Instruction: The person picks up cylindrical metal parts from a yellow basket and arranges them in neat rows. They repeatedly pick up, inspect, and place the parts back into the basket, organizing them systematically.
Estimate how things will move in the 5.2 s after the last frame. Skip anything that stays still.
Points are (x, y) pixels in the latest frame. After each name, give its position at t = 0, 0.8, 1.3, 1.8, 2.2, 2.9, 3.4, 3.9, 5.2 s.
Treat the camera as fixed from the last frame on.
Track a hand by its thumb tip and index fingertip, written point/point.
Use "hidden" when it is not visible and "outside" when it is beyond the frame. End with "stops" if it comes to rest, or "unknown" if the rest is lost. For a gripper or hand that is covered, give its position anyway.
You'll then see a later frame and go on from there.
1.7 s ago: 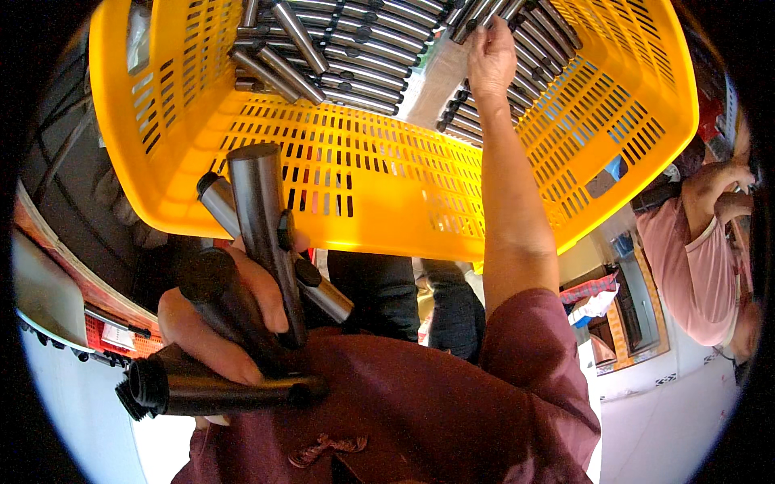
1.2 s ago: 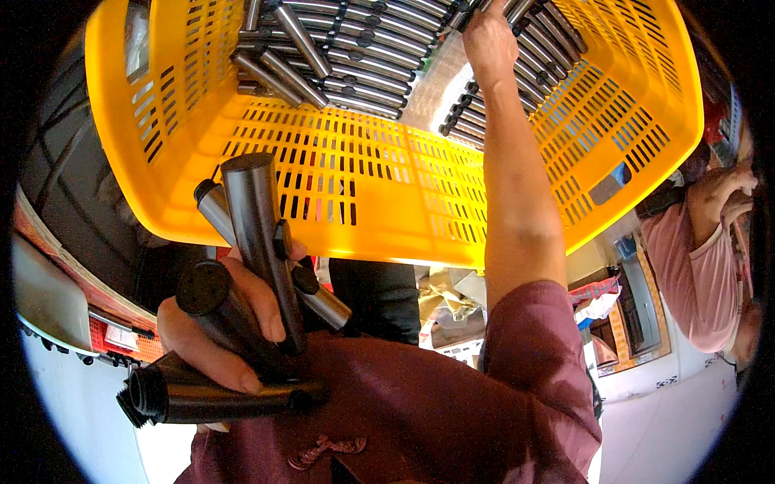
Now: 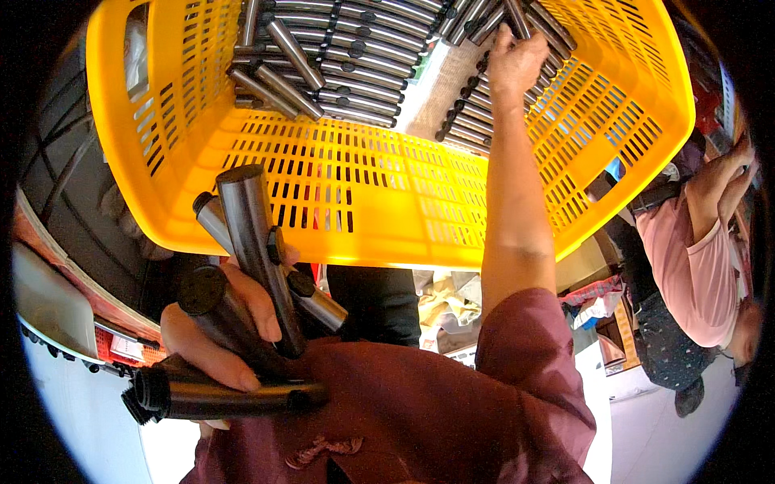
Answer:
bunch of dark metal tubes: (245, 310) (252, 301) (250, 290) (264, 269) (260, 266) (267, 268) (248, 276) stops
metal tube with black cap: (517, 18) (506, 37) (493, 55) (493, 55) (493, 55) (493, 55) (498, 48) (501, 42) hidden
left hand: (217, 436)/(224, 412) (255, 384)/(270, 351) (235, 402)/(247, 369) (236, 401)/(257, 361) (233, 386)/(246, 354) (234, 414)/(251, 372) (197, 417)/(220, 383) (206, 407)/(229, 386) (199, 367)/(232, 332)
right hand: (502, 30)/(533, 34) (492, 26)/(518, 35) outside/(529, 7) outside/(528, 11) outside/(531, 4) (516, 34)/(535, 40) (473, 61)/(497, 67) (479, 54)/(499, 67) (497, 38)/(529, 40)

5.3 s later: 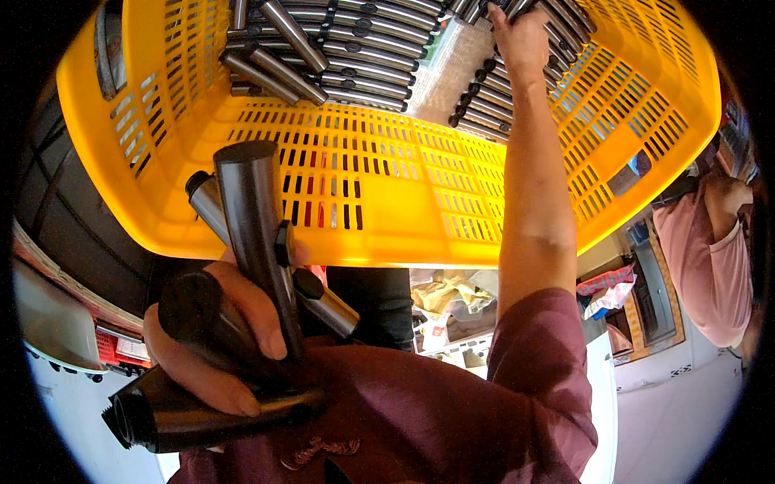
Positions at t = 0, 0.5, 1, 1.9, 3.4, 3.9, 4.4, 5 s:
bunch of dark metal tubes: (237, 309) (234, 305) (235, 306) (223, 318) (237, 371) (223, 347) (250, 342) (242, 328)
left hand: (213, 418)/(237, 384) (225, 397)/(244, 359) (233, 385)/(250, 350) (227, 416)/(236, 387) (235, 447)/(247, 429) (218, 430)/(237, 426) (239, 454)/(250, 430) (225, 462)/(233, 441)
right hand: (500, 9)/(538, 13) (500, 16)/(522, 20) (509, 9)/outside (507, 14)/(533, 10) outside outside outside (505, 9)/(521, 25)

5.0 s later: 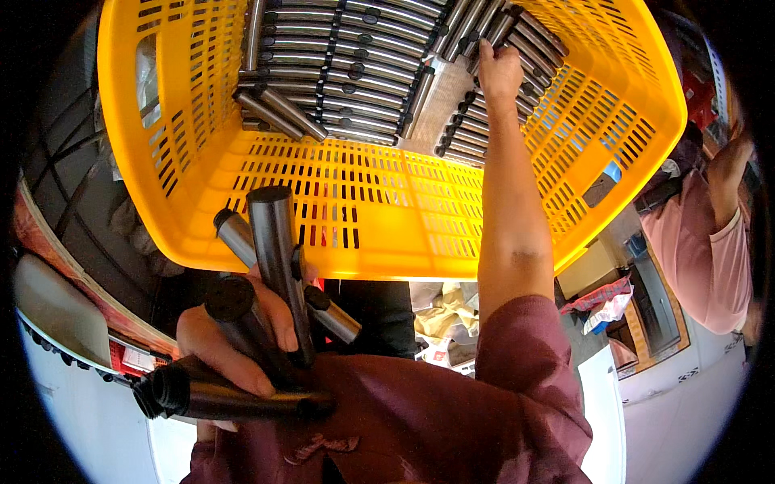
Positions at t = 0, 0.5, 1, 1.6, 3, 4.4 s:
bunch of dark metal tubes: (263, 321) (253, 315) (257, 316) (248, 307) (271, 299) (265, 321)
metal tube with black cap: (499, 34) (464, 63) (488, 71) (501, 83) hidden hidden
left hand: (240, 436)/(249, 414) (235, 429)/(246, 407) (234, 434)/(245, 415) (267, 394)/(281, 366) (275, 388)/(297, 350) (248, 410)/(257, 402)
right hand: (481, 42)/(496, 55) (461, 71)/(479, 74) (495, 79)/(501, 64) (489, 41)/(502, 52) (456, 36)/(479, 51) (476, 49)/(508, 37)

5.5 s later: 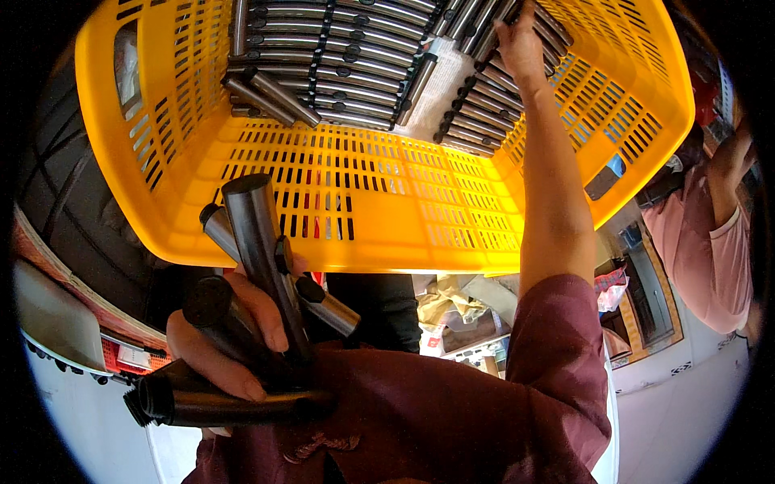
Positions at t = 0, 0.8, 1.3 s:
bunch of dark metal tubes: (246, 317) (248, 322) (257, 333)
left hand: (240, 413)/(254, 404) (234, 426)/(250, 409) (232, 436)/(263, 420)
right hand: (508, 32)/(538, 5) (492, 35)/(524, 9) (488, 31)/(521, 10)

